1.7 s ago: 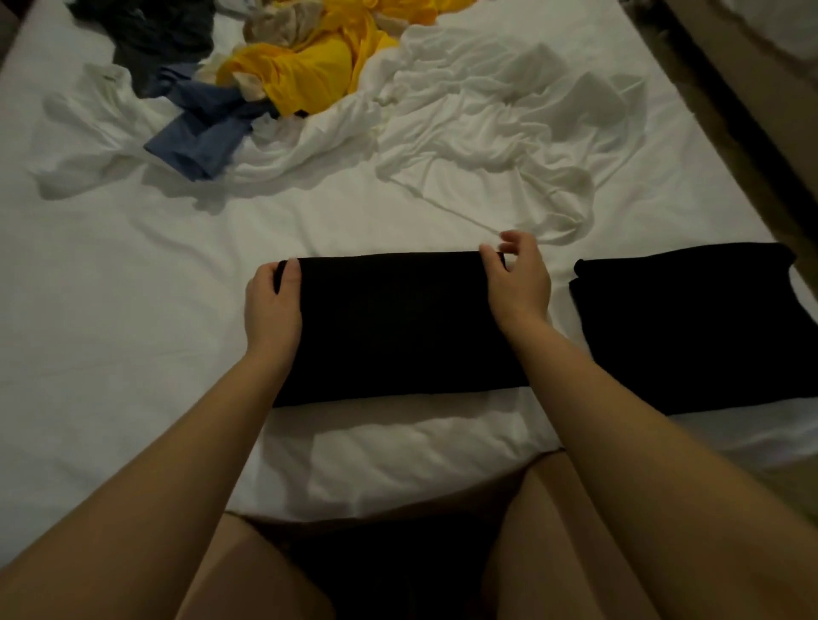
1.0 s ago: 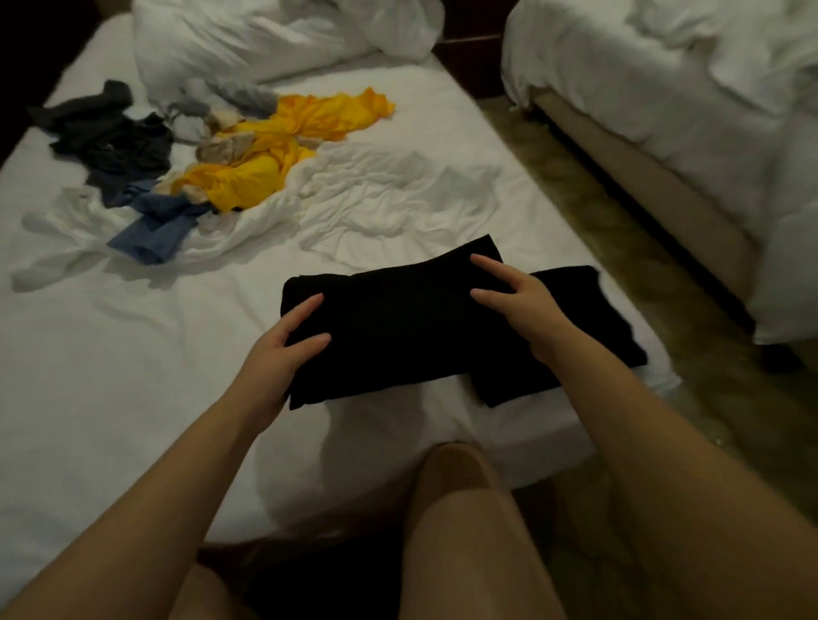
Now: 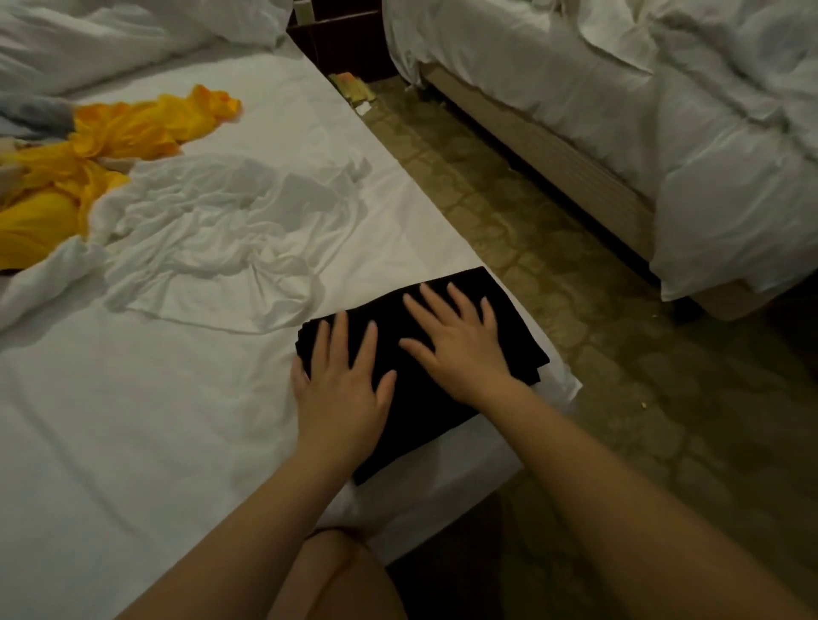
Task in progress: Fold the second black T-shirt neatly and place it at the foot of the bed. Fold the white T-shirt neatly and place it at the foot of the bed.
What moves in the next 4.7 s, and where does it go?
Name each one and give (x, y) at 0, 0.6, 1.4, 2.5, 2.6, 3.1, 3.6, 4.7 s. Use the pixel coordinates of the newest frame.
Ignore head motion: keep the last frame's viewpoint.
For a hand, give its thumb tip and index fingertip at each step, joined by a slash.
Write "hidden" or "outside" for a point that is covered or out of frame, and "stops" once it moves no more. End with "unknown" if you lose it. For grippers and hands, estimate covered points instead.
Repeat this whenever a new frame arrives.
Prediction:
folded black T-shirt: (415, 364) (430, 353) stops
white T-shirt with black logo: (224, 243) (224, 243) (109, 314) (82, 504) (100, 496) (101, 512) (153, 520) outside
left hand: (389, 366)/(367, 318) (174, 360)/(142, 323) (119, 487)/(88, 421) outside outside outside (70, 603)/(101, 562) unknown
right hand: (403, 335)/(407, 290) (263, 298)/(280, 270) (90, 454)/(54, 450) outside outside/(77, 617) (110, 586)/(130, 518) (183, 511)/(217, 483) unknown

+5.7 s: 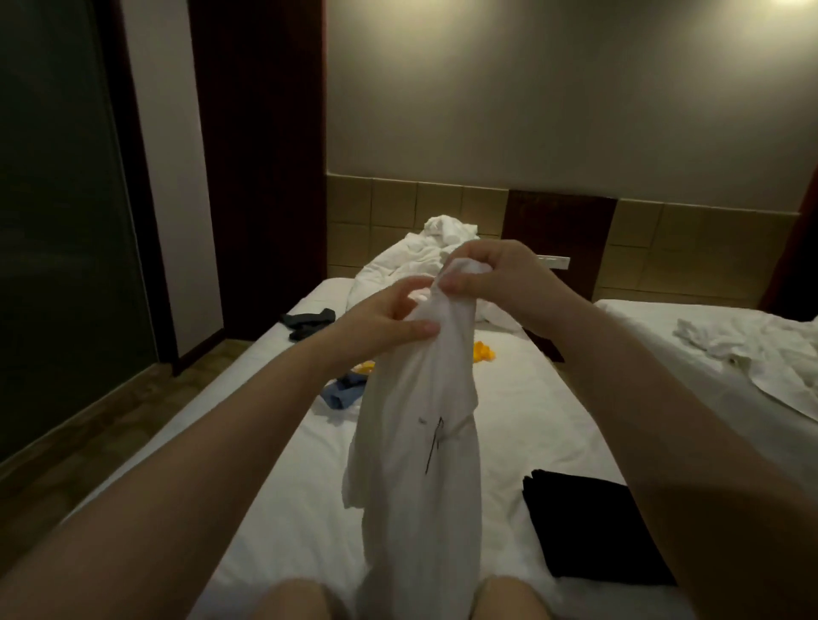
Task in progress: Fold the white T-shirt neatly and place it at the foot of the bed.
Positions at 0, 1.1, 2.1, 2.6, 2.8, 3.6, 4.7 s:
white T-shirt with black logo: (419, 441) (398, 534) (398, 539) (418, 541) (427, 541) (415, 506) (422, 468)
left hand: (444, 324)/(447, 292) (380, 438)/(392, 421) (370, 445)/(383, 430) (413, 476)/(418, 489) (420, 490)/(421, 501) (426, 385)/(427, 388) (370, 343)/(363, 365)
right hand: (436, 281)/(437, 272) (435, 490)/(436, 478) (453, 463)/(459, 461) (459, 437)/(465, 460) (475, 436)/(476, 455) (467, 435)/(442, 427) (520, 310)/(525, 321)

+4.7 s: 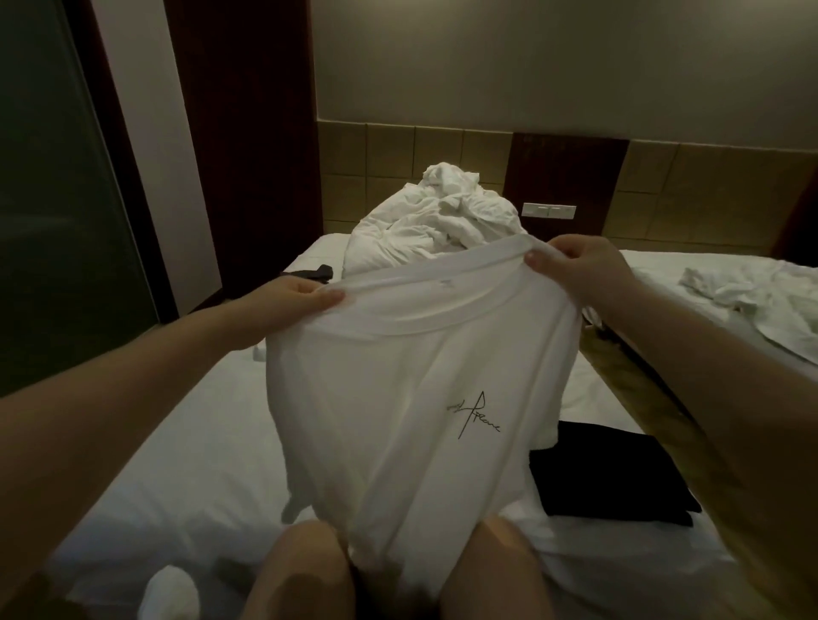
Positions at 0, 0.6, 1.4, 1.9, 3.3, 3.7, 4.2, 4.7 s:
white T-shirt with black logo: (415, 415) (427, 379) (432, 415) (435, 372) (407, 471) (400, 480) (401, 470) (410, 461)
left hand: (356, 288)/(351, 312) (321, 190)/(356, 230) (405, 308)/(416, 302) (367, 182)/(352, 199) (398, 344)/(408, 349) (419, 349)/(415, 350) (435, 360)/(430, 359) (415, 351)/(409, 338)
right hand: (521, 248)/(526, 261) (562, 173)/(559, 183) (555, 188)/(548, 192) (555, 182)/(544, 186) (407, 343)/(406, 361) (422, 357)/(403, 361) (429, 357)/(437, 345) (425, 317)/(439, 318)

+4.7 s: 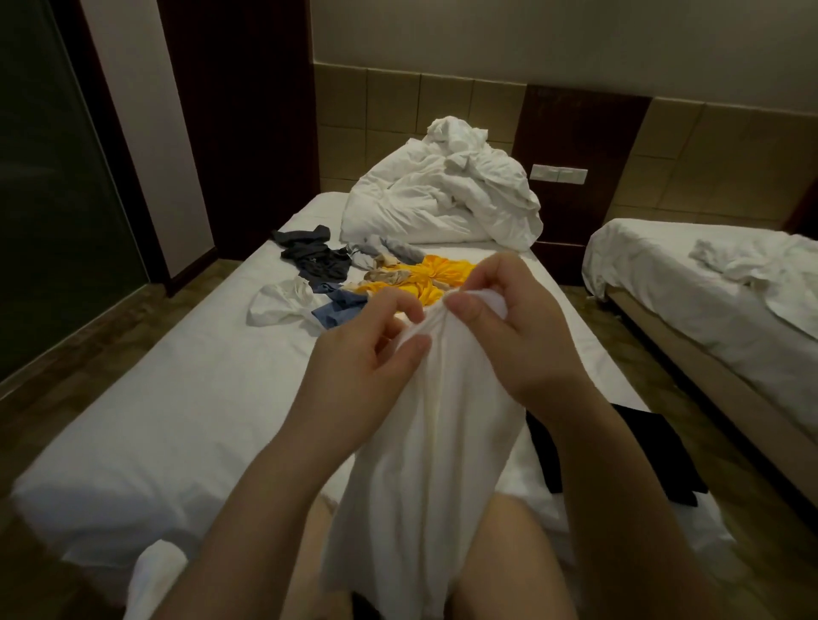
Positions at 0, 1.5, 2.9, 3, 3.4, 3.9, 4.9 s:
white T-shirt with black logo: (424, 460) (490, 361) (488, 392) (486, 388) (495, 389) (494, 395) (454, 462)
left hand: (431, 330)/(425, 316) (456, 396)/(443, 389) (416, 391)/(415, 403) (425, 415)/(433, 408) (392, 397)/(391, 410) (370, 411)/(357, 440) (371, 354)/(373, 363)
right hand: (445, 291)/(463, 293) (496, 93)/(502, 94) (509, 176)/(510, 178) (508, 174)/(509, 176) (521, 177)/(521, 178) (516, 194)/(517, 188) (551, 348)/(516, 319)

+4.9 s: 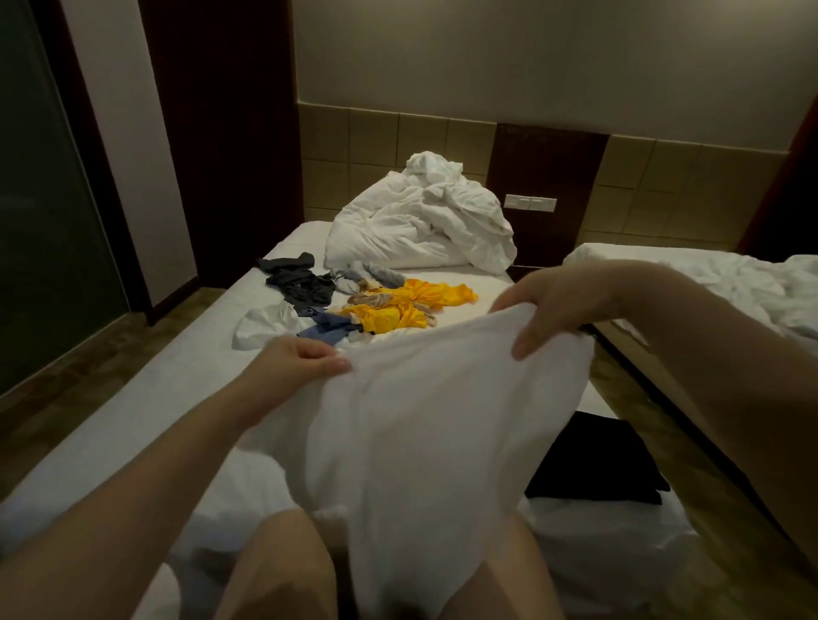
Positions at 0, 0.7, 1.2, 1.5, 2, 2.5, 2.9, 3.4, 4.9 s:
white T-shirt with black logo: (428, 454) (422, 410) (442, 416) (439, 424) (432, 427) (440, 410) (414, 384) (406, 314) (435, 303)
left hand: (353, 362)/(355, 370) (340, 225)/(345, 247) (352, 292)/(356, 276) (349, 313)/(360, 287) (332, 278)/(311, 297) (344, 299)/(346, 294) (319, 221)/(318, 234) (304, 86)/(311, 101) (370, 182)/(370, 191)
right hand: (506, 350)/(478, 328) (527, 305)/(517, 272) (520, 268)/(507, 250) (530, 289)/(508, 271) (524, 304)/(485, 284) (508, 288)/(487, 268) (487, 248)/(490, 232) (536, 98)/(537, 83) (491, 189)/(496, 190)

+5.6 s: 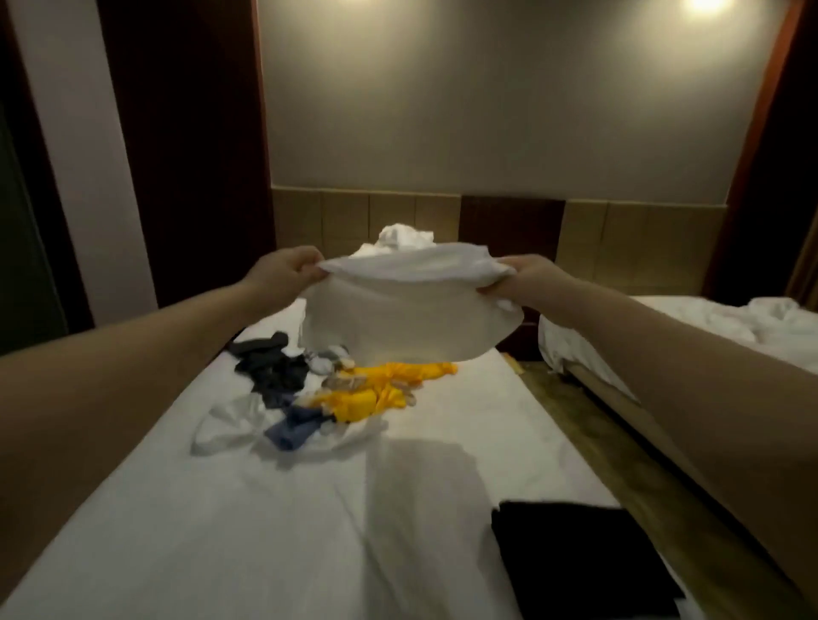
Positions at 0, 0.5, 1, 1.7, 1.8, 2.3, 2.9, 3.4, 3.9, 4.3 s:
white T-shirt with black logo: (409, 313) (418, 590) outside outside outside outside outside (401, 589) (407, 571) (408, 561)
left hand: (331, 267)/(328, 278) (328, 550)/(316, 569) outside outside outside outside (369, 576)/(367, 588) (361, 500)/(353, 499) (372, 479)/(370, 483) (370, 472)/(368, 472)
right hand: (475, 295)/(471, 282) (509, 573)/(513, 566) outside outside outside outside (419, 570)/(419, 597) (452, 487)/(457, 483) (453, 469)/(446, 471) (452, 472)/(443, 469)

